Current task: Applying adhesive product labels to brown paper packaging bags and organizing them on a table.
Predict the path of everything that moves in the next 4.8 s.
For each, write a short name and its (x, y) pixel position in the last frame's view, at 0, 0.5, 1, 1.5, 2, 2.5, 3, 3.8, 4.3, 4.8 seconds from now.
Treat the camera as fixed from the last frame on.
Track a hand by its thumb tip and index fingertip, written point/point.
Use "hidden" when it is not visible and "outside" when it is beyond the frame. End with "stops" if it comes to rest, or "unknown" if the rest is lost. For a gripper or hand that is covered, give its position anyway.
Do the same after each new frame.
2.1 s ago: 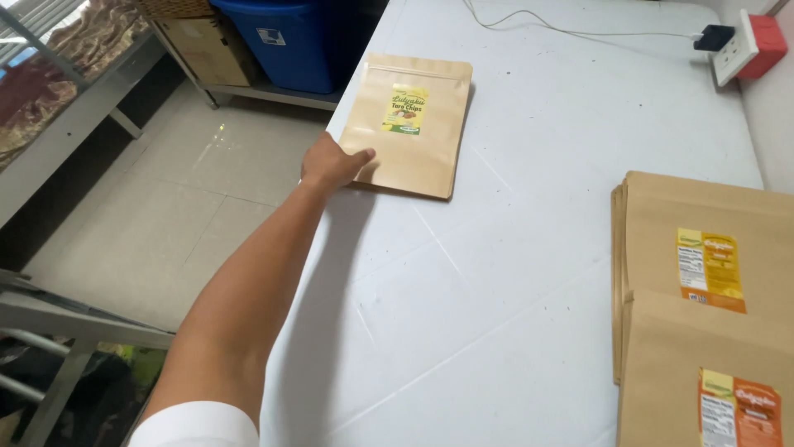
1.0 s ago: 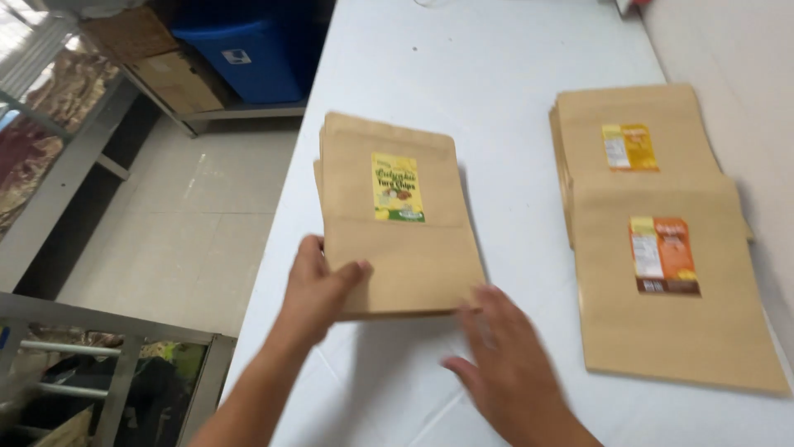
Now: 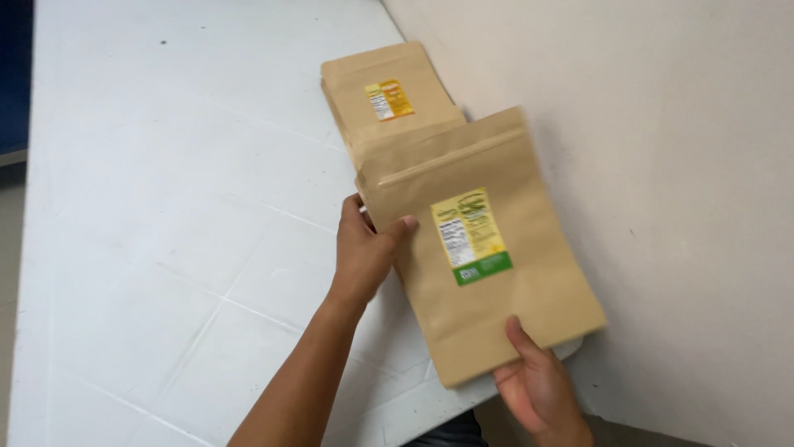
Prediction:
stack of brown paper bags with green-yellow labels: (478, 246) (472, 260) (426, 259) (399, 238) (492, 211) stops
single brown paper bag with green-yellow label: (478, 246) (474, 259) (439, 254) (405, 233) (404, 231) (403, 232) (402, 235) (403, 231) (401, 239) (402, 241)
left hand: (409, 227)/(380, 199) (398, 252)/(389, 232) (358, 259)/(348, 227) (336, 200)/(276, 146) (335, 206)/(298, 158) (331, 209)/(300, 154) (302, 209)/(292, 152) (283, 203)/(280, 206) (288, 201)/(283, 207) (292, 205)/(287, 210)
right hand: (509, 322)/(503, 290) (513, 333)/(501, 315) (524, 354)/(525, 351) (491, 311)/(532, 268) (483, 309)/(522, 270) (481, 311)/(514, 279) (488, 310)/(536, 270) (530, 287)/(535, 277) (529, 291)/(538, 282) (530, 294)/(537, 283)

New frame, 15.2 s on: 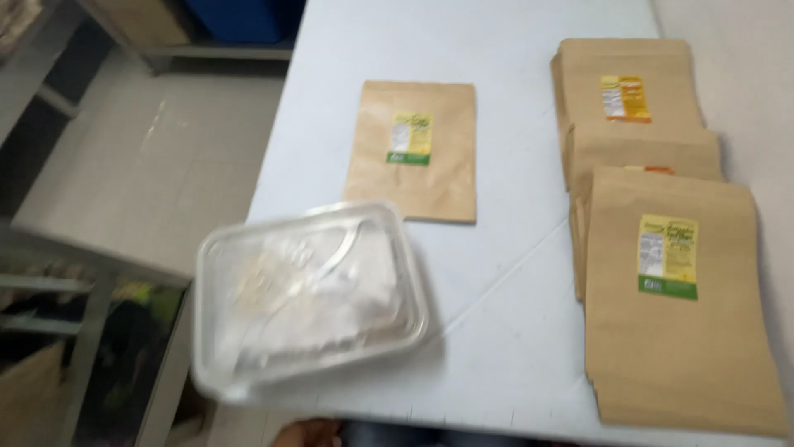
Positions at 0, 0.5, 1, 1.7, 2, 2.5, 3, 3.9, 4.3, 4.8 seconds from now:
clear plastic container: hidden (313, 306) (307, 314) (285, 329) (327, 296) (469, 319) (299, 342) (267, 333) stops
clear plastic lid: hidden (312, 289) (307, 293) (151, 218) (6, 236) (237, 340) hidden hidden hidden hidden
clear plastic sleeve marked 200 grams: hidden hidden hidden (344, 279) (344, 279) (344, 279) (344, 279) (324, 267) (312, 280) (337, 214)
stack of product labels: hidden hidden hidden (355, 278) (355, 278) (355, 278) (355, 278) (335, 257) (324, 273) (347, 229)

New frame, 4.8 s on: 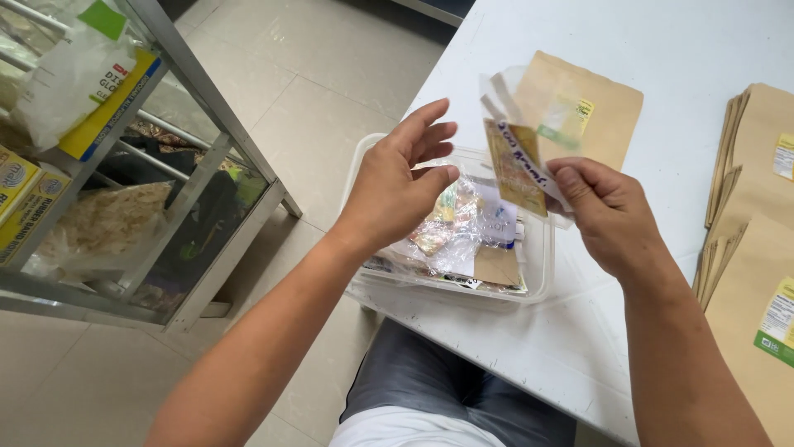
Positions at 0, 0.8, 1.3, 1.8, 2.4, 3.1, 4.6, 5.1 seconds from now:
clear plastic sleeve marked 200 grams: (524, 149) (495, 168) (492, 169) (495, 172) (496, 182) (499, 194) (574, 213) (577, 198)
stack of product labels: (519, 168) (487, 195) (484, 196) (487, 198) (489, 208) (493, 215) (553, 225) (553, 223)
left hand: (455, 171)/(445, 105) (474, 195)/(473, 185) (473, 199)/(460, 183) (461, 197)/(462, 186) (455, 210)/(459, 194) (459, 209)/(458, 194) (569, 291)/(539, 223) (560, 313)/(514, 191)
right hand: (562, 173)/(545, 170) (550, 197)/(538, 188) (536, 214)/(533, 196) (537, 213)/(535, 197) (530, 220)/(529, 204) (516, 236)/(519, 218) (600, 225)/(541, 214) (587, 229)/(530, 191)

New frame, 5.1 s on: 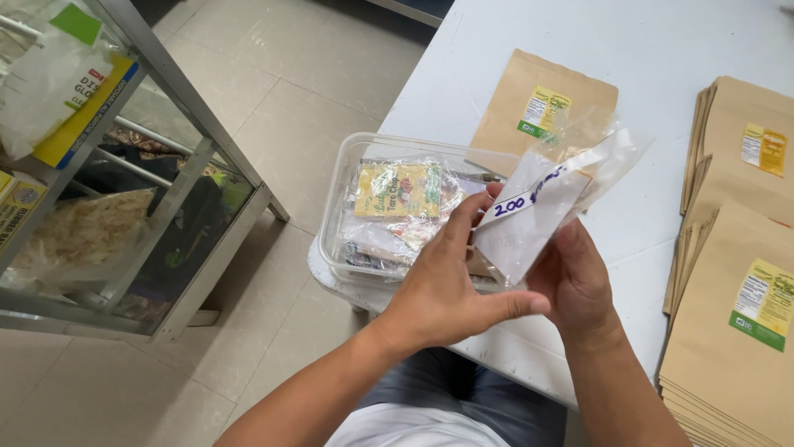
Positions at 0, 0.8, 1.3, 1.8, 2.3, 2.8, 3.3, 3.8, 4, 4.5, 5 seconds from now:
clear plastic sleeve marked 200 grams: (552, 192) (522, 251) (441, 182) stops
stack of product labels: (531, 217) (502, 259) (619, 202) (532, 233) (469, 246) (461, 249) (465, 256) (461, 257) stops
green-yellow product label: hidden hidden hidden hidden (546, 241) (577, 301) (557, 299) (556, 286) (555, 285) (545, 271) (572, 279)
green-yellow product label: hidden hidden hidden hidden (485, 247) (483, 248) (486, 255) (483, 256) (482, 255) (481, 254) (527, 253)
left hand: (541, 304)/(494, 188) (444, 290)/(468, 229) (419, 261)/(396, 146) (510, 243)/(502, 207) (503, 265)/(508, 240) (475, 261)/(486, 234) (480, 269)/(490, 244) (479, 269)/(492, 241) (481, 270)/(493, 242) (481, 268)/(494, 237) (490, 273)/(496, 242)
right hand: (564, 222)/(509, 188) (570, 281)/(550, 238) (653, 222)/(650, 209) (572, 263)/(561, 246) (528, 259)/(550, 236) (579, 284)/(589, 268) (546, 287)/(561, 280) (583, 272)/(571, 268) (586, 270)/(571, 266) (588, 289)/(563, 256) (563, 261)/(601, 216)

